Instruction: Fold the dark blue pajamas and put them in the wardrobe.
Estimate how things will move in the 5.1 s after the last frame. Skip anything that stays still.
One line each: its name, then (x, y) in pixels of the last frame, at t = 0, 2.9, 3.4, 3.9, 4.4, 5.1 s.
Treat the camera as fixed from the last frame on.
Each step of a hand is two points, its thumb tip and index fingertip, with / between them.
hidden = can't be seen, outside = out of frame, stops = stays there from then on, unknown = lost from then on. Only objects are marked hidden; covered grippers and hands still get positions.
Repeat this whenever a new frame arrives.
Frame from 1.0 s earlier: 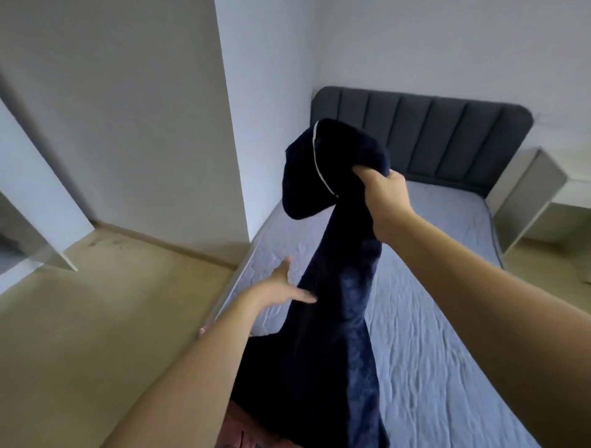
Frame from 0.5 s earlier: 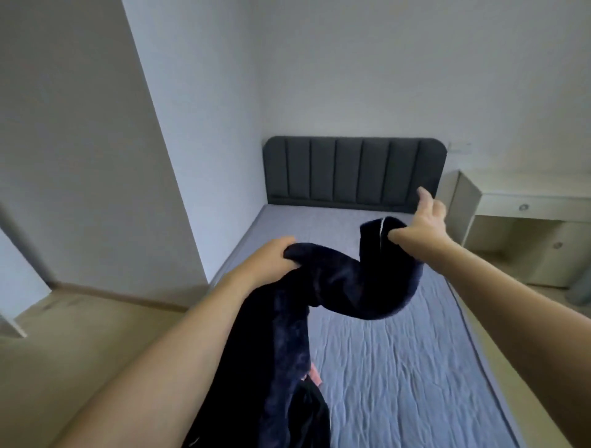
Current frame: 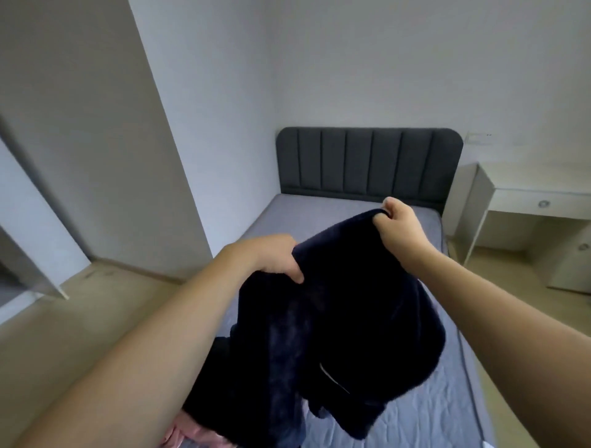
dark blue fleece pajama top: (323, 323) (388, 403) (406, 416) (394, 375) (389, 369) (389, 379)
left hand: (305, 282)/(303, 271) (297, 336)/(275, 339) (370, 352)/(365, 348) (361, 313)/(349, 309) (362, 330)/(350, 323) (363, 330)/(353, 322)
right hand: (377, 219)/(380, 221) (390, 357)/(391, 339) (429, 374)/(430, 370) (395, 323)/(396, 312) (394, 335)/(394, 325) (399, 337)/(398, 324)

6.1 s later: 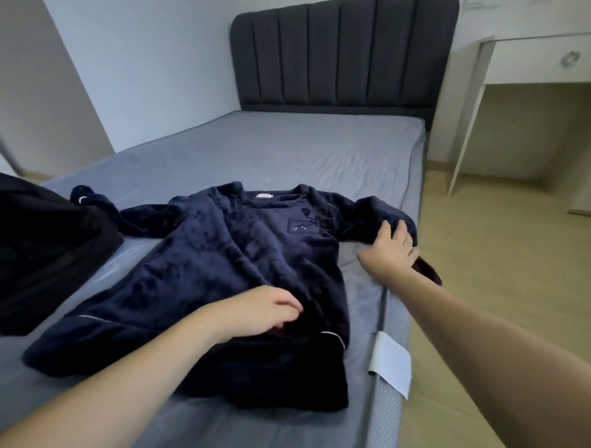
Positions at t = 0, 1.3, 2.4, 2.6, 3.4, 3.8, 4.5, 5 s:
dark blue fleece pajama top: (240, 272) (227, 278) (245, 275) (248, 272) (259, 275) (241, 263) (280, 238) (289, 246)
left hand: (294, 316)/(304, 314) (145, 225)/(150, 232) (199, 244)/(209, 226) (193, 244)/(203, 234) (262, 246)/(255, 233) (324, 257)/(325, 237) (414, 257)/(420, 246) (426, 239)/(418, 234)
right hand: (358, 255)/(383, 227) (195, 259)/(215, 240) (311, 179)/(296, 193) (277, 190)/(280, 200) (323, 221)/(332, 209) (439, 234)/(442, 231) (431, 294)/(417, 301) (465, 264)/(467, 259)

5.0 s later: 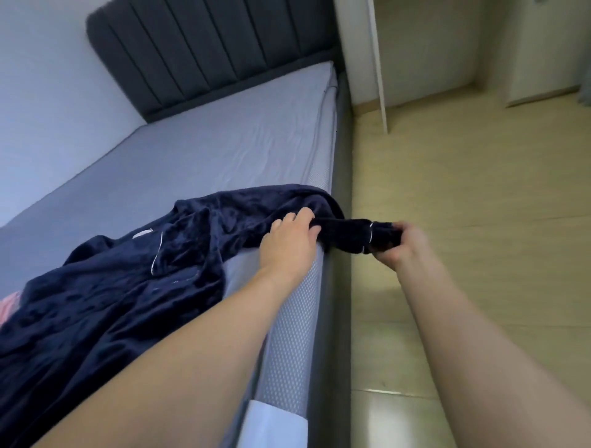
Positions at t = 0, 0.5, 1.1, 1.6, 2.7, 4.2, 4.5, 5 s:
dark blue fleece pajama top: (120, 309) (97, 338) (141, 343) (119, 335) (183, 313) (67, 409) (66, 409) outside
left hand: (315, 220)/(307, 216) (44, 260)/(63, 253) (60, 292)/(74, 288) (28, 290)/outside (120, 250)/(127, 246) (97, 352)/(104, 329) outside/(83, 394) outside
right hand: (383, 228)/(381, 223) (21, 173)/(38, 143) (208, 250)/(205, 247) (122, 230)/(134, 210) (167, 217)/(187, 210) (158, 380)/(149, 396) (198, 312)/(187, 332) (213, 395)/(235, 357)

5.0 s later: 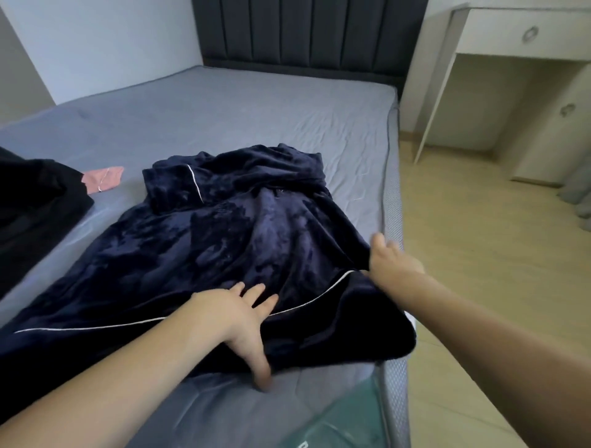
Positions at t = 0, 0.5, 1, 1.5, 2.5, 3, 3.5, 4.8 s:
dark blue fleece pajama top: (235, 259) (206, 256) (205, 232) (243, 267) (242, 235) (236, 228) (211, 238) outside
left hand: (270, 382)/(275, 290) (178, 309)/(179, 270) (139, 302)/(151, 301) (121, 265)/(117, 271) (207, 192)/(207, 192) (161, 219)/(124, 216) (152, 234)/(142, 249) outside
right hand: (363, 264)/(376, 249) (272, 381)/(297, 333) (305, 239)/(300, 238) (365, 202)/(376, 195) (335, 192)/(349, 195) (193, 203)/(202, 189) (133, 212)/(164, 206) outside

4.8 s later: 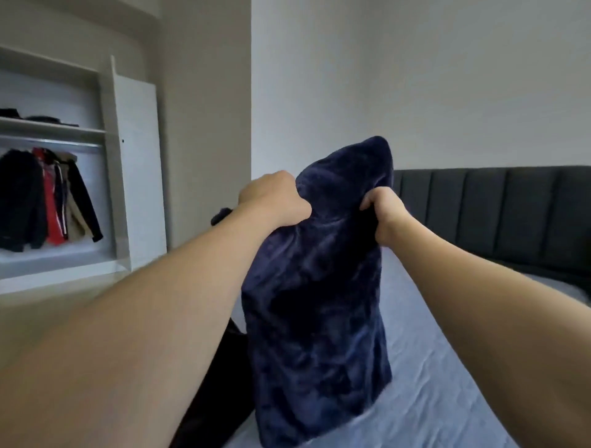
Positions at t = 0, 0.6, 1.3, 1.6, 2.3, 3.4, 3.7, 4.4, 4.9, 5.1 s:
dark blue fleece pajama top: (319, 296) outside outside outside (351, 443) outside outside outside (344, 90) outside
left hand: (295, 209)/(291, 204) outside outside outside (298, 428)/(298, 429) (285, 422)/(281, 430) (287, 419)/(280, 434) (325, 419)/(319, 415) (272, 73)/(281, 69) outside
right hand: (361, 211)/(359, 204) outside outside outside (352, 378)/(361, 356) (326, 364)/(350, 364) (324, 371)/(343, 376) (386, 367)/(388, 354) (424, 78)/(398, 83) outside

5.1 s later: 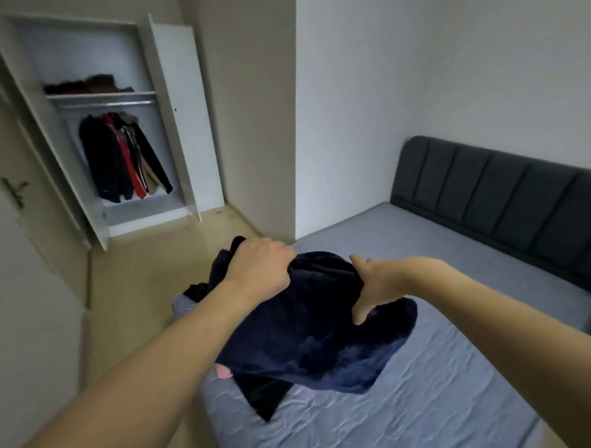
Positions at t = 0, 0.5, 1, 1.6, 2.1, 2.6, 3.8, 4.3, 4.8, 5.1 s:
dark blue fleece pajama top: (309, 328) (81, 255) (59, 172) (52, 129) (71, 109) (81, 92) (111, 74) (117, 94) stops
left hand: (276, 263)/(283, 268) (54, 192)/(72, 190) (61, 150)/(54, 143) (49, 107)/(38, 112) (71, 97)/(62, 94) (76, 79)/(70, 80) (103, 59)/(100, 63) (108, 86)/(107, 89) (107, 86)/(106, 89) (102, 73)/(99, 72)
right hand: (354, 321)/(347, 261) (139, 223)/(140, 200) (106, 161)/(110, 147) (88, 119)/(86, 112) (97, 98)/(94, 92) (101, 85)/(98, 79) (118, 61)/(117, 61) (120, 84)/(121, 85) (121, 84)/(121, 84) (119, 74)/(116, 69)

